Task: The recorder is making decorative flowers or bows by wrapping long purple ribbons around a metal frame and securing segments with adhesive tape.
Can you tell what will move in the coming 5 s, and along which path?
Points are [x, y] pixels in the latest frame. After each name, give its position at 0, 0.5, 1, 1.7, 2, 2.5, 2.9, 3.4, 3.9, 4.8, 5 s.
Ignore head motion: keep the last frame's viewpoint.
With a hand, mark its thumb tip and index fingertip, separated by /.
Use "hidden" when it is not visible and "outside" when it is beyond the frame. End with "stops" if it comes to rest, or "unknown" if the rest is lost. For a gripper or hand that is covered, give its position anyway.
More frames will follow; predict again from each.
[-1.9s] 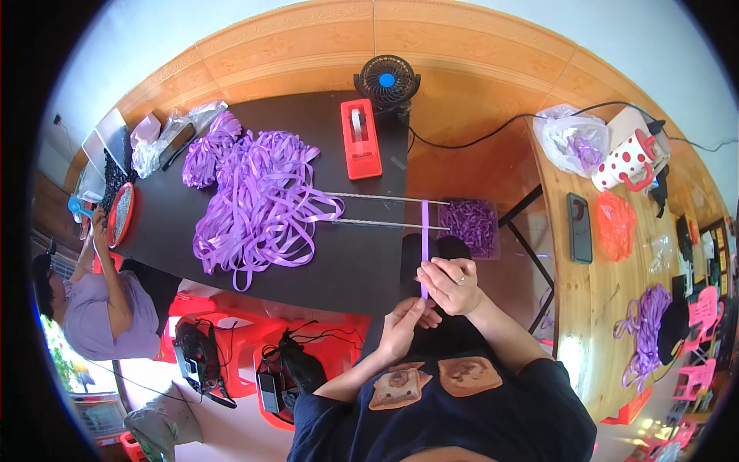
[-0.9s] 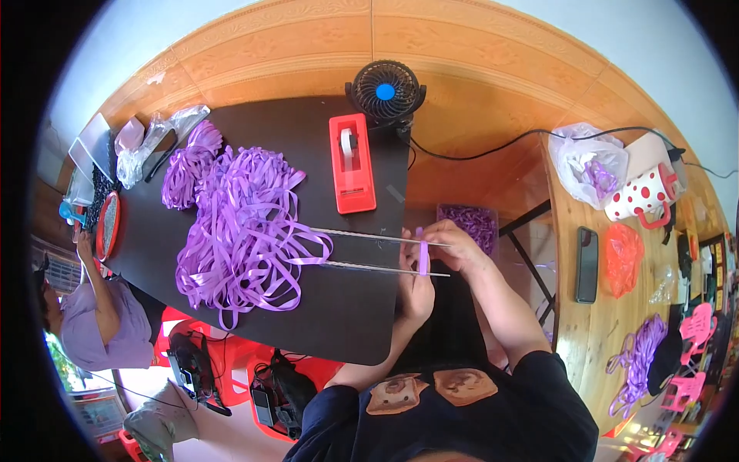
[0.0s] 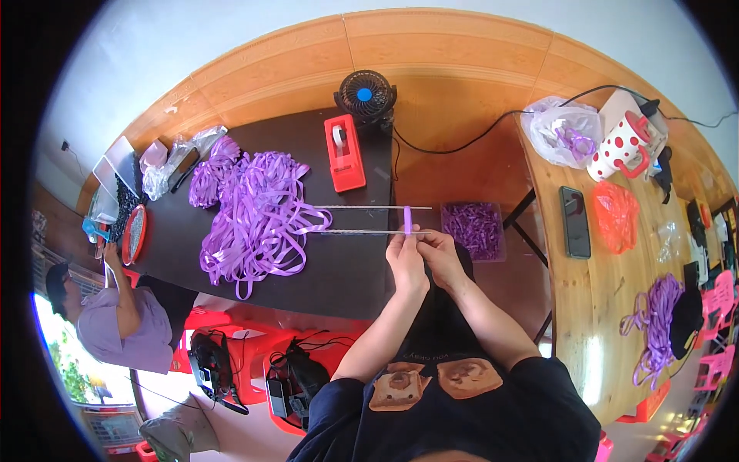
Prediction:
strip of clear tape: hidden hidden hidden hidden hidden [343, 159] [351, 171] [364, 174] [404, 205] [408, 219] [408, 220]
left hand: [411, 233]/[415, 226] [385, 228]/[408, 227] [378, 223]/[412, 233] [385, 223]/[421, 230] [391, 222]/[425, 227] [390, 222]/[425, 223] [391, 227]/[416, 216] [393, 223]/[422, 218] [384, 227]/[418, 228] stops
right hand: [412, 244]/[406, 239] [407, 241]/[403, 248] [436, 248]/[430, 245] [345, 156]/[351, 161] [347, 151]/[350, 155] [346, 166]/[348, 166] [352, 176]/[356, 180] [364, 178]/[369, 180] [417, 208]/[417, 211] [412, 224]/[426, 222] [410, 223]/[427, 220]

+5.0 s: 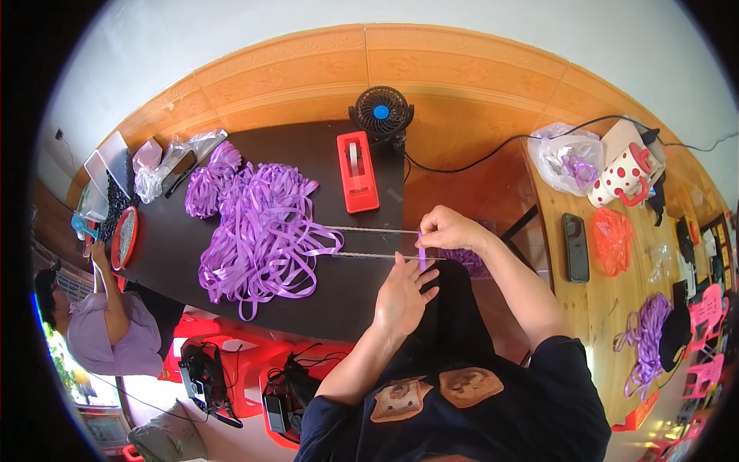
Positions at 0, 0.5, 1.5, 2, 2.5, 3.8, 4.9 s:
right hand: [421, 246]/[438, 244] [422, 246]/[428, 244] [432, 254]/[428, 254] [409, 256]/[406, 256] [452, 228]/[445, 219] [427, 250]/[414, 249] [432, 252]/[425, 245]

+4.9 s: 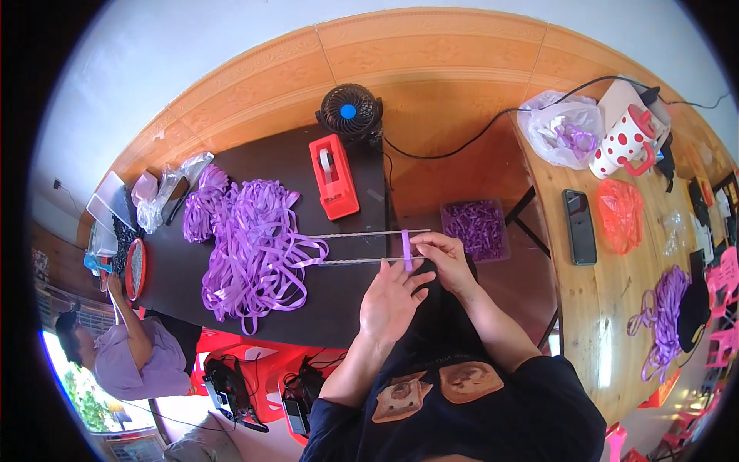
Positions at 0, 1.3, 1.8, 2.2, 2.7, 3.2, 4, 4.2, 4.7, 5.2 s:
right hand: [421, 248]/[413, 241] [418, 248]/[414, 245] [419, 241]/[422, 240] [421, 234]/[421, 233] [424, 243]/[414, 240] [423, 243]/[425, 242] [426, 238]/[418, 223] [426, 243]/[423, 229] [423, 241]/[415, 224] [414, 240]/[400, 225]

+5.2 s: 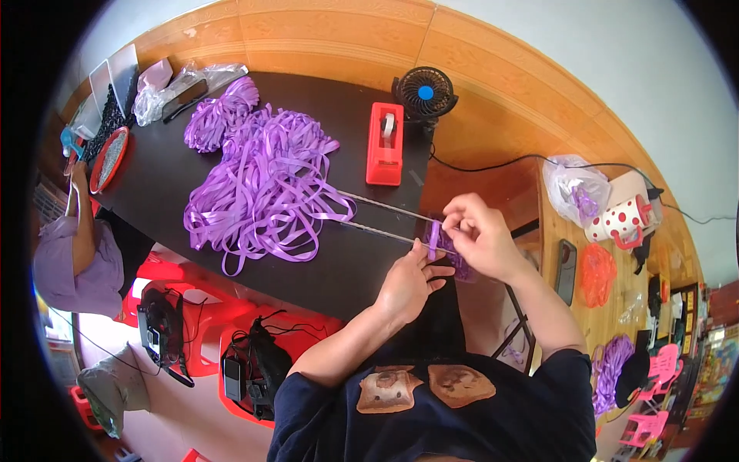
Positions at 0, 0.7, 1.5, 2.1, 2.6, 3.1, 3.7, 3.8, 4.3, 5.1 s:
purple ribbon piece: [434, 240] [435, 239] [437, 240] [437, 241] [434, 241] [441, 247] [482, 279] [488, 282] [493, 319] [497, 335]
left hand: [415, 241]/[440, 249] [418, 241]/[439, 251] [420, 239]/[443, 251] [419, 239]/[445, 248] [421, 244]/[438, 245] [431, 251]/[441, 245] [470, 280]/[478, 279] [473, 287]/[479, 282] [476, 323]/[482, 307] [481, 335]/[485, 338]
right hand: [452, 234]/[450, 215] [444, 235]/[447, 223] [447, 239]/[451, 231] [449, 239]/[455, 234] [459, 223]/[463, 221] [440, 227]/[438, 223] [491, 275]/[487, 260] [494, 284]/[494, 267] [504, 324]/[505, 317] [511, 333]/[515, 336]

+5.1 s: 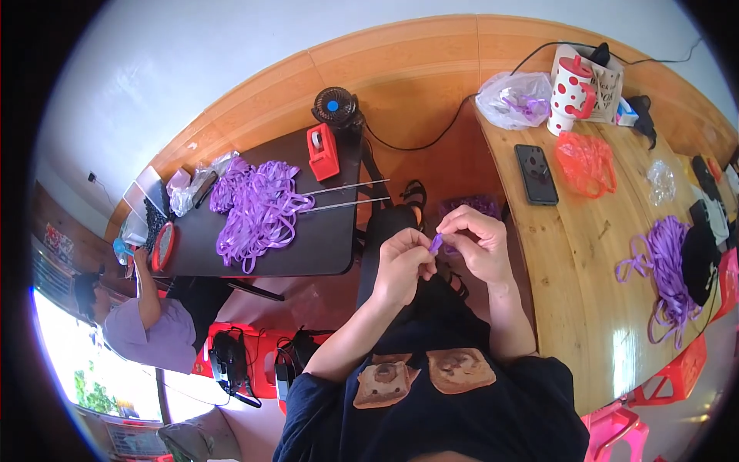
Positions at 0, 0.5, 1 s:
purple ribbon piece: [436, 244] [443, 240] [428, 211]
left hand: [427, 252]/[428, 251] [436, 248]/[434, 247] [325, 298]/[325, 291]
right hand: [448, 236]/[448, 235] [454, 230]/[452, 230] [443, 209]/[444, 201]

